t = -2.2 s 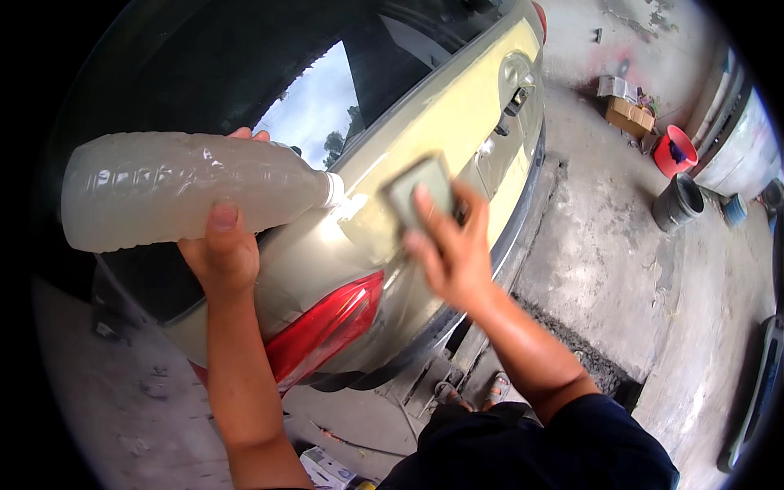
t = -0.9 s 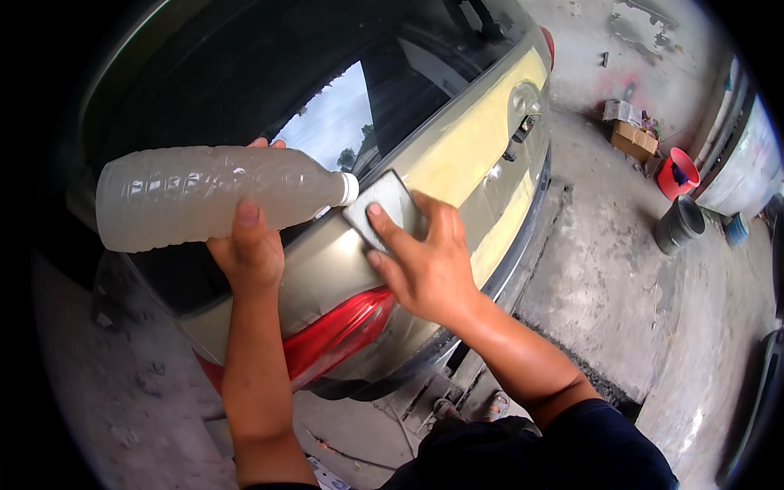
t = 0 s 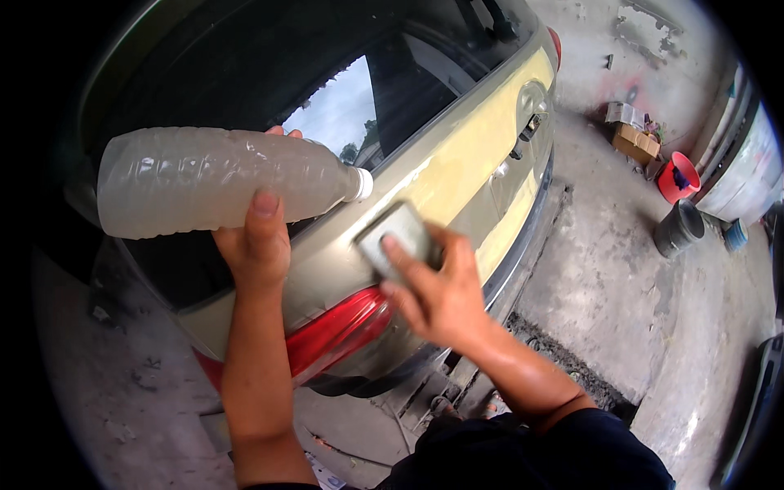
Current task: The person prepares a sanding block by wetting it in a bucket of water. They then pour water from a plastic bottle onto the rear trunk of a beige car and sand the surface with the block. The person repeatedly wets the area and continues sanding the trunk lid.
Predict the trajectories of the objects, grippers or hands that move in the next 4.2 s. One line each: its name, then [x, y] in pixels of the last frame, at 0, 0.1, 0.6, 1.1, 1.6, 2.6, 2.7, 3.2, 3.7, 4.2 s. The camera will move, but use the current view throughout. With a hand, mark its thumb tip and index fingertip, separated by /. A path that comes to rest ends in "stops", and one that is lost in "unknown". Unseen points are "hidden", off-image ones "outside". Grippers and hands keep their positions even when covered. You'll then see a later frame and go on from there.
clear plastic water bottle: [227, 180] [221, 181] [224, 183] [223, 183] [229, 185] [228, 193] [233, 190] [227, 199] [233, 192] [242, 189]
gray-green sanding block: [399, 244] [439, 184] [374, 239] [456, 163] [420, 193] [462, 158] [448, 170] [417, 183] [483, 124] [489, 120]
left hand: [264, 190]/[240, 133] [264, 189]/[238, 132] [268, 190]/[241, 135] [262, 189]/[234, 132] [269, 194]/[240, 138] [259, 203]/[234, 140] [261, 208]/[238, 142] [258, 216]/[235, 149] [261, 208]/[241, 140] [273, 211]/[243, 139]
right hand: [393, 285]/[391, 240] [426, 217]/[436, 171] [371, 280]/[363, 234] [447, 188]/[452, 149] [414, 232]/[411, 185] [443, 198]/[448, 154] [439, 202]/[440, 159] [424, 220]/[411, 175] [487, 145]/[478, 113] [487, 139]/[480, 110]

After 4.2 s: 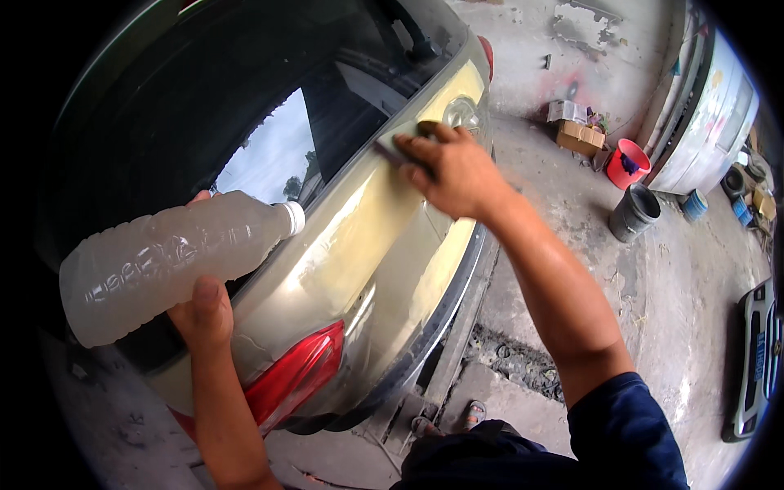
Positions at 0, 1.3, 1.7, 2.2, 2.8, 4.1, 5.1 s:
clear plastic water bottle: [175, 260] [176, 266] [182, 264] [180, 269] [178, 273] [182, 265] [190, 279]
gray-green sanding block: [409, 148] [323, 250] [350, 257] [339, 275] [385, 176] [399, 175] [379, 233]
left hand: [203, 280]/[172, 206] [211, 273]/[171, 212] [217, 274]/[170, 213] [214, 280]/[180, 219] [225, 282]/[171, 214] [221, 288]/[172, 214] [222, 300]/[180, 223]
right hand: [409, 169]/[400, 139] [346, 270]/[328, 226] [352, 284]/[350, 241] [338, 302]/[336, 261] [364, 212]/[376, 171] [376, 209]/[388, 170] [363, 280]/[371, 239]

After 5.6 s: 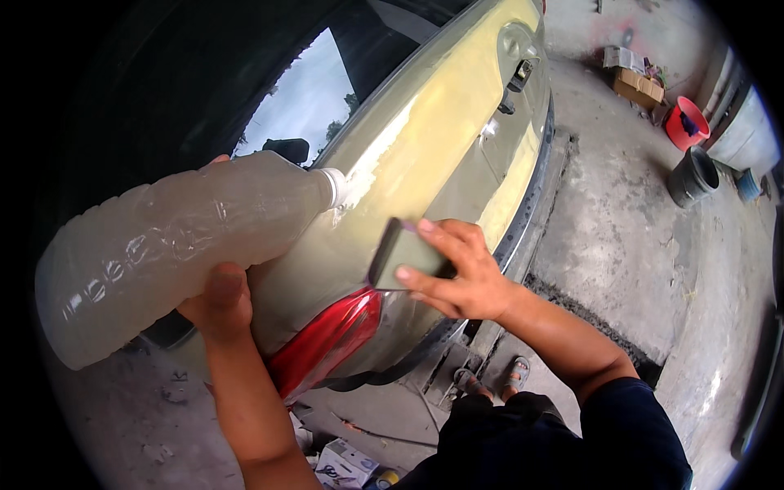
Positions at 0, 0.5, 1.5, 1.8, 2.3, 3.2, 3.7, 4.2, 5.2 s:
clear plastic water bottle: [179, 243] [177, 241] [175, 245] [184, 239] [171, 244] [175, 242] [188, 246] [193, 249] [201, 199]
gray-green sanding block: [410, 257] [372, 254] [392, 214] [404, 183] [348, 237] [400, 182] [452, 141] [479, 123] [469, 150]
left hand: [221, 267]/[172, 174] [221, 261]/[177, 172] [215, 259]/[166, 179] [214, 254]/[168, 180] [202, 265]/[158, 186] [213, 257]/[162, 179] [226, 266]/[174, 179] [234, 267]/[177, 174] [244, 217]/[203, 164]
right hand: [414, 288]/[396, 275] [391, 290]/[365, 270] [386, 247]/[384, 196] [386, 230]/[389, 176] [359, 264]/[347, 214] [392, 221]/[399, 169] [429, 176]/[451, 129] [450, 150]/[473, 111] [438, 188]/[460, 144]

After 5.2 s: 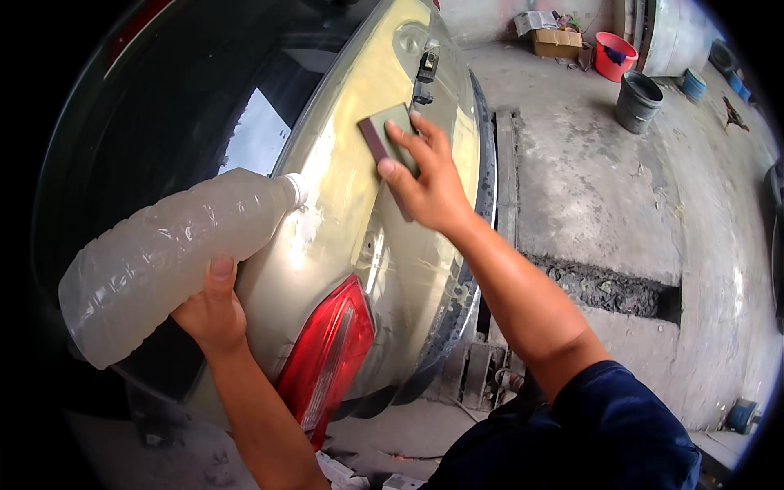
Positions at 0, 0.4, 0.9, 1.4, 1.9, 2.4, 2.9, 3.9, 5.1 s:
clear plastic water bottle: [178, 255] [177, 257] [193, 273] [212, 214] [232, 180] [247, 180] [245, 180] [228, 196] [198, 216]
gray-green sanding block: [392, 145] [397, 142] [396, 143] [394, 147] [382, 173] [390, 154] [399, 99] [386, 76] [359, 107]
left hand: [217, 261]/[172, 225] [215, 262]/[166, 223] [228, 284]/[180, 241] [258, 209]/[219, 174] [289, 177]/[241, 142] [310, 178]/[235, 141] [305, 181]/[235, 151] [282, 189]/[219, 154] [254, 200]/[201, 176]
right hand: [377, 188]/[383, 143] [384, 187]/[388, 144] [377, 193]/[384, 151] [377, 180]/[385, 142] [380, 188]/[383, 148] [383, 176]/[386, 137] [389, 128]/[394, 93] [376, 108]/[377, 72] [351, 138]/[350, 93]

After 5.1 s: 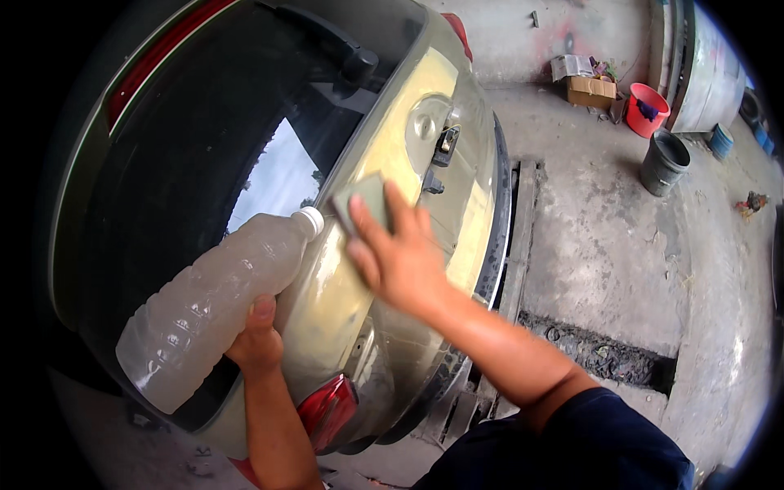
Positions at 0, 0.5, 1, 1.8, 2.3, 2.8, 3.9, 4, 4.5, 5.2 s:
clear plastic water bottle: [216, 306] [220, 303] [228, 299] [226, 303] [236, 303] [248, 298] [252, 300] [253, 300] [253, 303] [255, 310]
gray-green sanding block: [366, 211] [382, 208] [396, 196] [382, 266] [404, 222] [421, 182] [411, 185] [414, 185] [418, 219] [400, 230]
left hand: [264, 297]/[217, 267] [272, 296]/[231, 263] [280, 292]/[254, 267] [277, 293]/[251, 265] [290, 295]/[227, 246] [304, 302]/[230, 247] [303, 312]/[225, 251] [305, 311]/[229, 249] [300, 305]/[238, 245] [295, 310]/[241, 252]
right hand: [356, 242]/[358, 196] [370, 235]/[378, 190] [385, 221]/[392, 178] [375, 289]/[375, 243] [394, 244]/[401, 201] [407, 207]/[419, 168] [398, 229]/[405, 187] [399, 223]/[407, 181] [412, 244]/[412, 203] [399, 267]/[390, 229]

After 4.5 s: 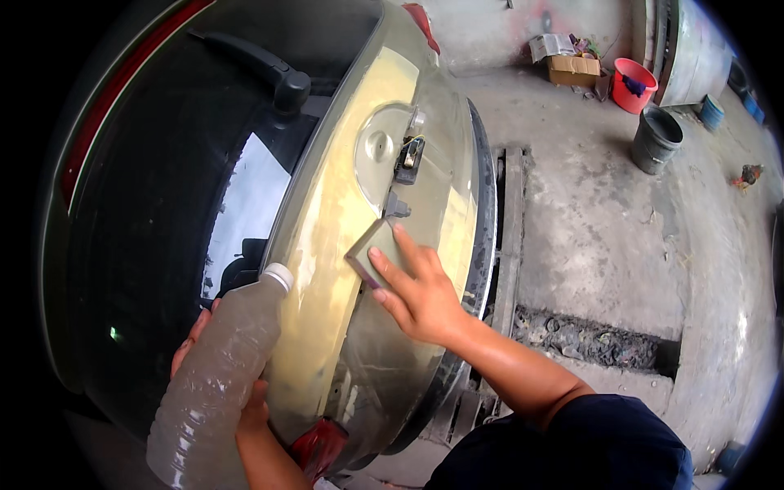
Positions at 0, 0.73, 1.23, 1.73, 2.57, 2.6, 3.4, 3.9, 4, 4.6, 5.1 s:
clear plastic water bottle: [218, 377] [220, 386] [213, 391] [206, 396] [206, 396] [204, 395] [205, 394] [215, 397] stops
gray-green sanding block: [380, 256] [358, 275] [327, 255] [328, 189] [310, 263] [321, 191] [322, 236] [345, 193] [350, 187] [340, 304] [345, 276]
left hand: [258, 382]/[197, 313] [254, 388]/[199, 324] [254, 396]/[182, 339] [249, 385]/[178, 330] [247, 362]/[181, 327] [246, 364]/[179, 326] [253, 361]/[185, 325] [274, 377]/[199, 327] [272, 375]/[198, 325] [270, 371]/[197, 325] [266, 376]/[188, 329]
right hand: [376, 283]/[370, 240] [363, 314]/[346, 278] [334, 297]/[316, 253] [325, 218]/[319, 174] [313, 293]/[298, 247] [314, 244]/[307, 198] [324, 270]/[315, 222] [332, 225]/[337, 178] [332, 222]/[339, 172] [339, 325]/[333, 276] [343, 302]/[334, 256]

